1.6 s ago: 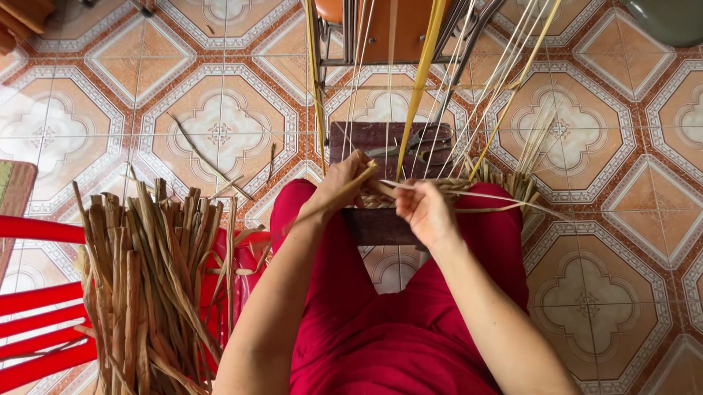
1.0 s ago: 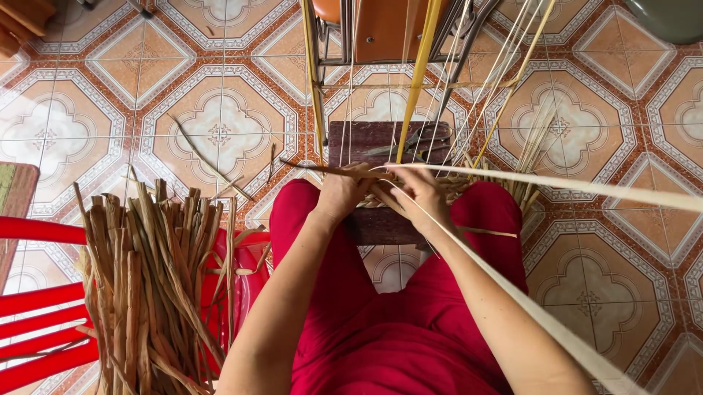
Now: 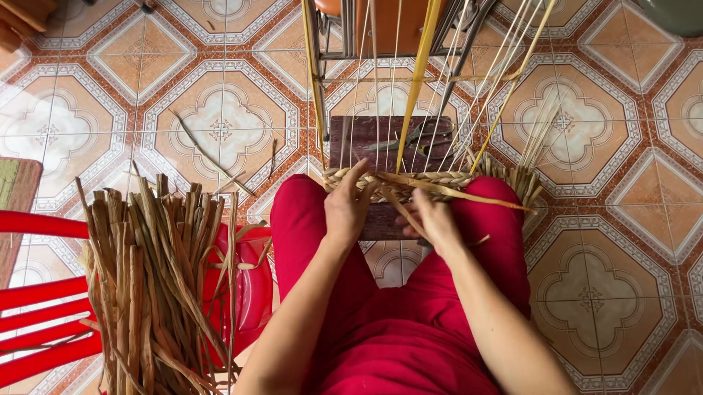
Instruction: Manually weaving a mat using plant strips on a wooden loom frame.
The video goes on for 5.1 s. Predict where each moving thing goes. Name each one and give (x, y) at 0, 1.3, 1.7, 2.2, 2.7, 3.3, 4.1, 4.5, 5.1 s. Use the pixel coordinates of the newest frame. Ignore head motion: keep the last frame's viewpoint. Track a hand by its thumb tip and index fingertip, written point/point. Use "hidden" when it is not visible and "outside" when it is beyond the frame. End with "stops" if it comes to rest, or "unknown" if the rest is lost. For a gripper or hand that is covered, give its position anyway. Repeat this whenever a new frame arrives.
orange-tipped dried plant strip: (456, 193) (449, 178) (404, 186) (400, 180) (396, 182) (450, 190) (410, 140) (382, 122) (459, 175)
left hand: (375, 181)/(366, 164) (386, 166)/(379, 164) (386, 172)/(391, 171) (336, 172)/(332, 167) (334, 171)/(331, 178) (383, 171)/(380, 167) (390, 175)/(380, 176) (393, 168)/(383, 169) (393, 178)/(393, 175)
right hand: (417, 195)/(407, 205) (394, 189)/(393, 187) (399, 190)/(409, 180) (402, 185)/(419, 187) (403, 184)/(421, 187) (402, 205)/(410, 198) (396, 169)/(397, 163) (408, 164)/(401, 151) (435, 180)/(425, 183)

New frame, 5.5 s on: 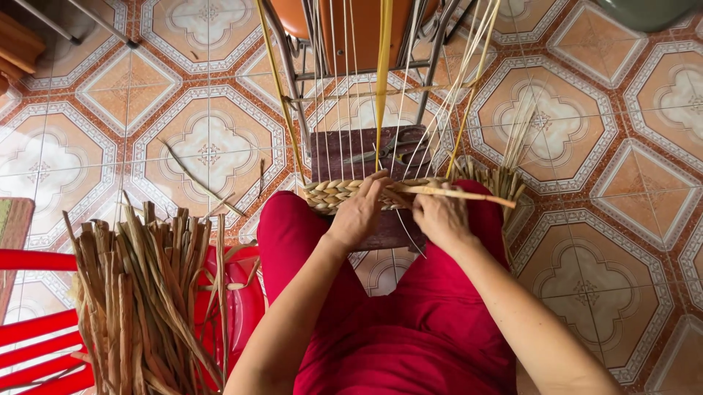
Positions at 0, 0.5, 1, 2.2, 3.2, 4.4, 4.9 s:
orange-tipped dried plant strip: (453, 193) (417, 176) (409, 143) (414, 177) (434, 203) (421, 178) (425, 151)
left hand: (372, 200)/(384, 178) (382, 183)/(383, 181) (387, 176)/(382, 176) (405, 185)/(402, 176) (405, 176)/(409, 170) (415, 185)/(406, 180) (412, 168)/(411, 165)
right hand: (415, 211)/(420, 204) (426, 181)/(426, 181) (406, 173)/(403, 173) (418, 182)/(419, 180) (427, 180)/(436, 175) (429, 180)/(433, 178) (432, 169)/(426, 170)

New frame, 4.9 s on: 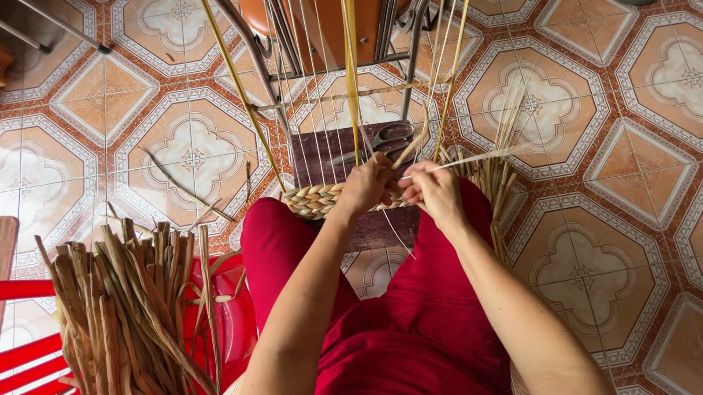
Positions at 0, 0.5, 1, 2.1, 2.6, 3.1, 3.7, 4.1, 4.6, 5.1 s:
orange-tipped dried plant strip: (406, 151) (430, 206) (413, 193) (412, 192) (405, 193) (441, 212) (425, 209) (420, 192) (413, 171) (406, 150)
greenish dried plant strip: hidden hidden hidden (241, 231) (410, 216) (434, 180) (472, 195) (494, 194) (469, 190) (480, 219)
left hand: (394, 170)/(393, 167) (401, 171)/(401, 176) (287, 212)/(285, 193) (244, 251)/(248, 241) (397, 215)/(395, 211) (390, 181)/(392, 173) (392, 189)/(385, 187) (393, 180)/(386, 179) (404, 182)/(404, 177) (397, 172)/(396, 172)
right hand: (415, 168)/(409, 170) (424, 180)/(431, 178) (423, 177)/(434, 178) (423, 176)/(433, 176) (455, 182)/(448, 180) (616, 125)/(620, 130) (411, 181)/(411, 175) (400, 180)/(405, 175) (425, 181)/(429, 180) (410, 175)/(411, 174)

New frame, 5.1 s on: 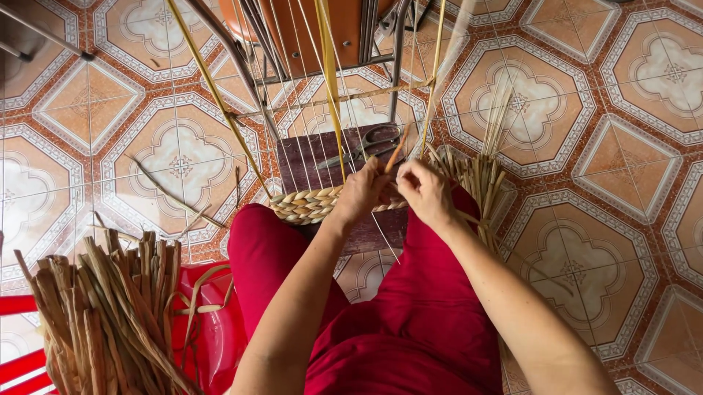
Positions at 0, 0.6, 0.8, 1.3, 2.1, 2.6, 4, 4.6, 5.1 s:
greenish dried plant strip: (470, 219) (457, 218) (453, 216) (519, 187) (491, 176) (430, 178) hidden hidden (509, 237)
left hand: (388, 173)/(386, 174) (395, 176)/(395, 175) (386, 177)/(383, 176) (411, 183)/(402, 181) (401, 168)/(393, 170) (398, 167)/(395, 174) (411, 179)/(407, 180) (410, 172)/(407, 167) (419, 182)/(412, 163)
right hand: (401, 177)/(401, 175) (428, 183)/(435, 180) (432, 183)/(441, 176) (430, 176)/(433, 173) (433, 171)/(419, 165) (435, 180)/(441, 176) (417, 164)/(421, 161) (428, 163)/(429, 158) (427, 182)/(426, 178)

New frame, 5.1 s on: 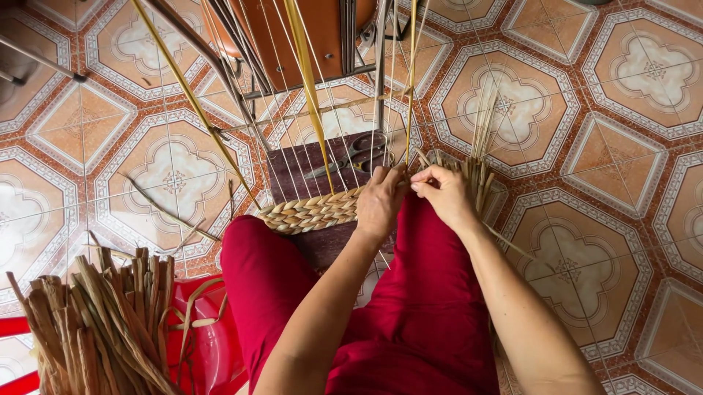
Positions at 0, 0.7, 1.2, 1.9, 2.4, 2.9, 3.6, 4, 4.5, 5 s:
greenish dried plant strip: (500, 236) (437, 180) (400, 147) (375, 149) (328, 238) (387, 198) (367, 275) (360, 285) (370, 252) (368, 253)
left hand: (408, 185)/(401, 166) (399, 175)/(398, 172) (400, 178)/(392, 166) (375, 195)/(380, 190) (346, 218)/(354, 228) (383, 196)/(388, 193) (395, 188)/(396, 184) (384, 181)/(378, 181) (278, 217)/(274, 205) (127, 320)/(115, 327)
right hand: (417, 184)/(416, 180) (413, 171)/(417, 169) (414, 181)/(408, 160) (406, 182)/(413, 168) (401, 187)/(398, 170) (396, 173)/(400, 165) (399, 172)/(393, 167) (395, 173)/(396, 169) (398, 167)/(402, 168) (398, 168)/(402, 169)

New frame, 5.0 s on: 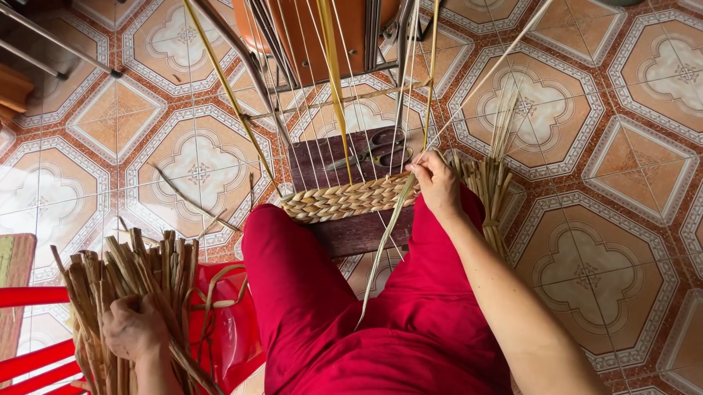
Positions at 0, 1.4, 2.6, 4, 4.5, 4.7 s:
greenish dried plant strip: (381, 245) (383, 248) (384, 255) (374, 134) (296, 167) (292, 168)
golden dried plant strip: hidden (206, 296) (284, 222) (290, 241) (288, 245) (294, 243)
left hand: (150, 299)/(139, 305) (307, 217)/(315, 195) (404, 169)/(396, 170) (403, 171)/(398, 179) (368, 177)/(367, 175) (391, 192)/(384, 171)
right hand: (414, 163)/(417, 164) (417, 166)/(419, 166) (420, 174)/(422, 174) (409, 160)/(405, 159) (401, 158)/(402, 157) (397, 159)/(398, 157)

